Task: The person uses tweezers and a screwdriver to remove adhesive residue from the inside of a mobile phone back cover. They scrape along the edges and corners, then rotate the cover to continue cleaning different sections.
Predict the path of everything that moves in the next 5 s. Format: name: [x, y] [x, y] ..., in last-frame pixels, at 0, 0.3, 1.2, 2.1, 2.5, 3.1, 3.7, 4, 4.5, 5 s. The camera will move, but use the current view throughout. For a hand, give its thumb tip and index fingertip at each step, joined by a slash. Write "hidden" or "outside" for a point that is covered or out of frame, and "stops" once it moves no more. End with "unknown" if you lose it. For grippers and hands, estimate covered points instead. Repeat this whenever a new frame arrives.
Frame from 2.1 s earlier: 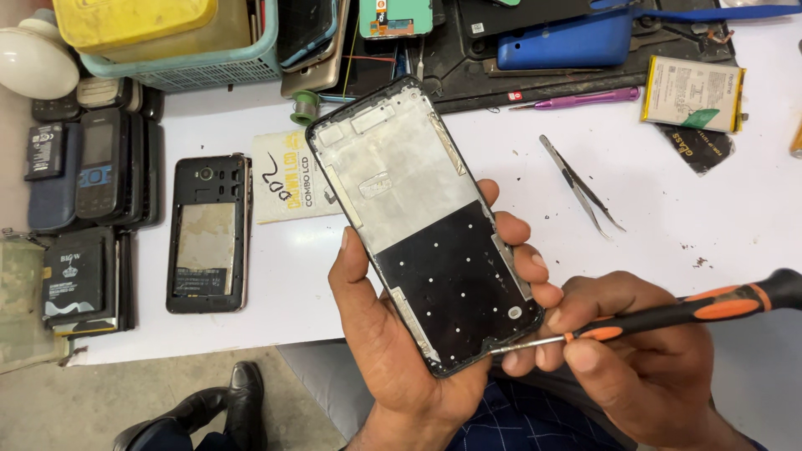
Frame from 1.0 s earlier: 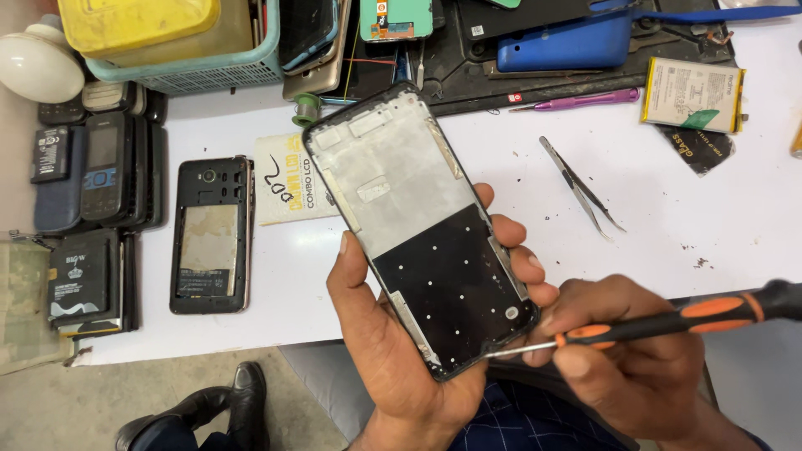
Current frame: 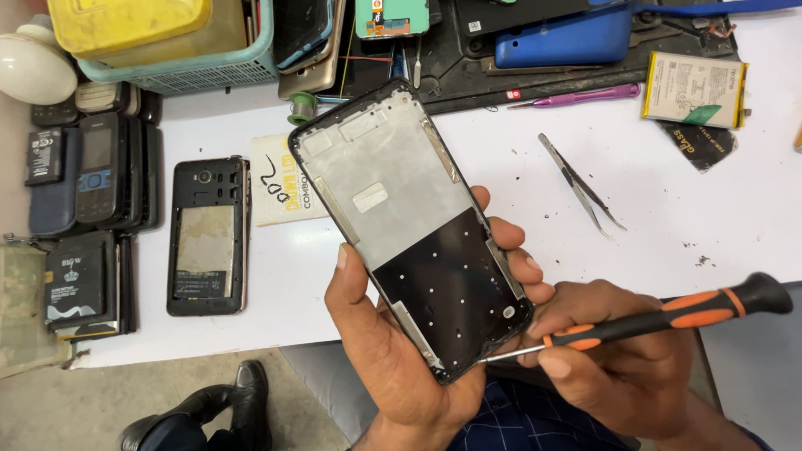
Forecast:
black and silver phone frame: [412, 232] [398, 229] [400, 244] [397, 249] [397, 257] [393, 262] [403, 254] [399, 253] [400, 259] [408, 260]
black and orange screwdriver: [633, 324] [636, 339] [597, 408] [535, 414] [499, 407] [482, 406] [479, 407] [470, 400] [481, 396] [473, 401]
left hand: [337, 249]/[474, 193] [326, 265]/[477, 192] [314, 284]/[478, 195] [317, 281]/[449, 192] [309, 302]/[469, 218] [317, 293]/[449, 210] [325, 286]/[464, 209] [324, 284]/[454, 206] [335, 283]/[460, 206] [339, 283]/[462, 210]
right hand: [550, 351]/[543, 329] [558, 359]/[544, 339] [513, 411]/[518, 384] [486, 390]/[507, 368] [517, 413]/[525, 397] [490, 414]/[509, 396] [499, 412]/[513, 398] [482, 410]/[500, 392] [552, 377]/[503, 344] [543, 301]/[530, 308]

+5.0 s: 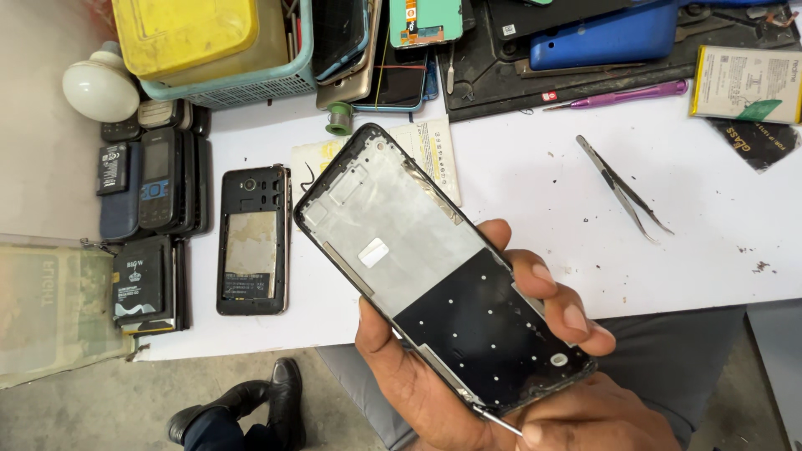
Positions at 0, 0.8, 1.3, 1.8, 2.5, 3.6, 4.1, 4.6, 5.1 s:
black and silver phone frame: [440, 276] [444, 276] [442, 275] [436, 278] [405, 317] [465, 346] [438, 336] [378, 308] [381, 275]
black and orange screwdriver: [509, 427] [507, 422] [510, 423] [525, 433] hidden [553, 433] [559, 431] hidden hidden
left hand: [370, 297]/[496, 224] [368, 301]/[496, 225] [366, 304]/[493, 226] [359, 321]/[493, 232] [369, 380]/[455, 233] [387, 386]/[465, 246] [427, 398]/[484, 250] [359, 392]/[456, 244] [353, 355]/[449, 228]
right hand: [585, 321]/[572, 333] [596, 338]/[531, 289] [601, 350]/[511, 261] [566, 411]/[557, 404] [494, 411]/[496, 390] [510, 397]/[520, 403] [520, 419]/[532, 416] [520, 431]/[574, 434] [491, 428]/[476, 392]

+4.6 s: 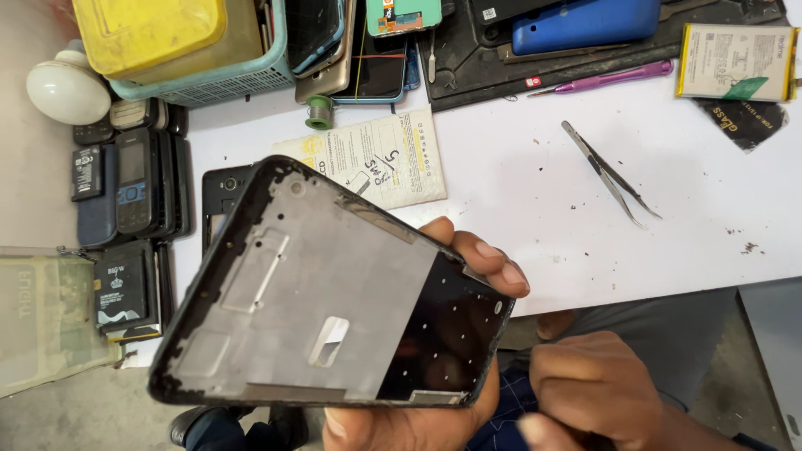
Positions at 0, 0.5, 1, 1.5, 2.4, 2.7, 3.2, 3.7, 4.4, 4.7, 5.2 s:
black and silver phone frame: [357, 307] [361, 272] [356, 258] [340, 250] [406, 249] [443, 253] [486, 261] [494, 263] [516, 276] [510, 276] [517, 274]
black and orange screwdriver: hidden hidden hidden hidden [572, 333] [597, 324] [611, 273] [614, 280] outside [743, 391] [684, 380]
left hand: [335, 397]/[439, 237] [331, 357]/[431, 221] [328, 360]/[429, 209] [286, 338]/[417, 198] [358, 291]/[473, 216] [394, 276]/[490, 216] [443, 297]/[487, 251] [457, 297]/[507, 260] [446, 275]/[557, 230] [443, 282]/[553, 234] [455, 288]/[562, 238]
right hand: [513, 423]/[567, 424] [483, 422]/[465, 387] [478, 419]/[472, 366] [498, 437]/[478, 409] [533, 298]/[553, 319] [538, 271]/[571, 308] [560, 262]/[560, 232] [563, 261]/[559, 261] outside/[722, 267] [713, 363]/[701, 334] [668, 386]/[687, 364]

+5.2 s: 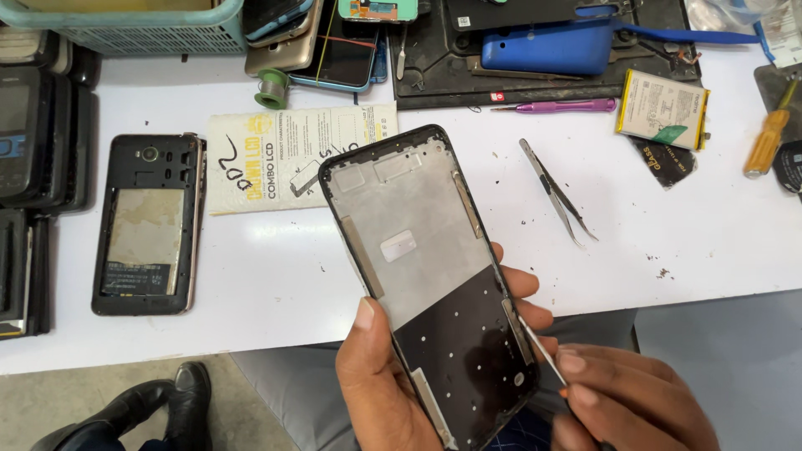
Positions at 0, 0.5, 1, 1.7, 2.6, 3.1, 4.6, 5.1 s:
black and silver phone frame: [430, 288] [433, 288] [441, 296] [439, 285] [426, 260] [430, 241] [503, 143] outside
black and orange screwdriver: [570, 398] [555, 369] [538, 346] [539, 342] [552, 369] [597, 373] [784, 152] [664, 161]
left hand: [365, 299]/[477, 256] [374, 303]/[472, 249] [381, 299]/[475, 258] [376, 286]/[479, 248] [365, 265]/[463, 227] [356, 241]/[471, 199] [465, 149]/[506, 159] unknown
right hand: [557, 403]/[573, 383] [550, 396]/[564, 382] [544, 388]/[557, 378] [547, 385]/[561, 375] [527, 348]/[537, 330] [546, 317]/[554, 290] [683, 163]/[639, 183] [609, 162]/[631, 167]

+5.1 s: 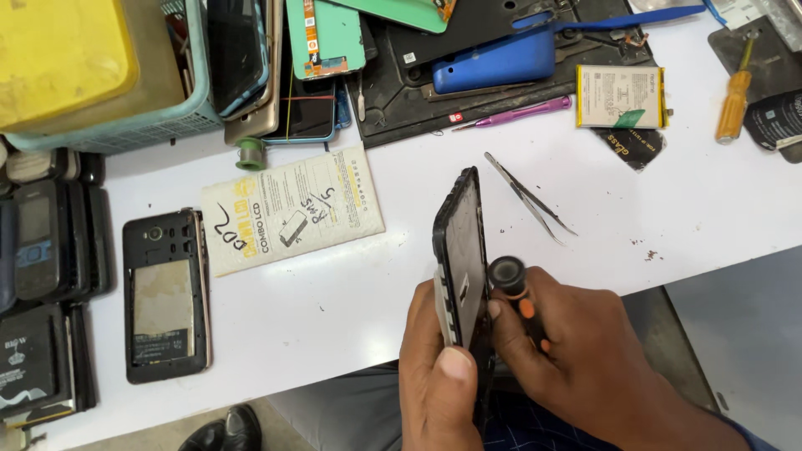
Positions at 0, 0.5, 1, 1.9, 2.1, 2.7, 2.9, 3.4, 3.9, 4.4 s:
black and silver phone frame: [466, 294] [486, 273] [492, 282] [440, 286] [435, 286] [445, 291] [445, 294] [431, 295] [434, 295] [467, 299]
black and orange screwdriver: [526, 309] [534, 292] [552, 286] [605, 251] [599, 254] [560, 284] [544, 291] [517, 286] [527, 282] [529, 284]
left hand: [450, 340]/[474, 271] [479, 294]/[490, 246] [478, 299]/[508, 259] [387, 278]/[466, 247] [379, 281]/[462, 245] [404, 309]/[460, 270] [410, 318]/[463, 270] [388, 316]/[435, 274] [393, 319]/[430, 268] [467, 383]/[470, 275]
right hand: [496, 315]/[512, 311] [513, 297]/[528, 289] [529, 296]/[543, 295] [557, 265]/[560, 307] [560, 269]/[537, 271] [514, 306]/[510, 292] [511, 300]/[510, 303] [500, 314]/[490, 292] [500, 316]/[494, 300] [499, 318]/[517, 310]

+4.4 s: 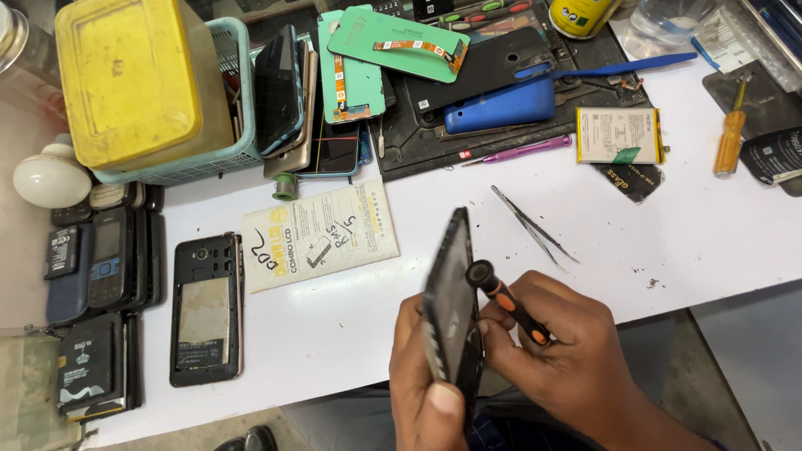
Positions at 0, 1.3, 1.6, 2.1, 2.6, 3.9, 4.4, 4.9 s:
black and silver phone frame: [454, 313] [419, 319] [448, 313] [503, 288] [477, 250] [574, 283] [546, 297] [552, 296]
black and orange screwdriver: [511, 304] [586, 293] [619, 215] [543, 177] [537, 196] [637, 266] [624, 309] [630, 309]
left hand: [444, 375]/[462, 295] [366, 326]/[454, 289] [398, 296]/[482, 297] [489, 295]/[474, 323] [447, 184]/[458, 192] [514, 286]/[497, 232] [514, 280]/[494, 239] [510, 276]/[498, 243]
right hand: [485, 333]/[501, 326] [530, 304]/[548, 342] [576, 241]/[562, 220] [547, 194]/[527, 207] [549, 168]/[512, 171] [686, 298]/[579, 250] [646, 347]/[558, 299] [644, 357]/[565, 302]

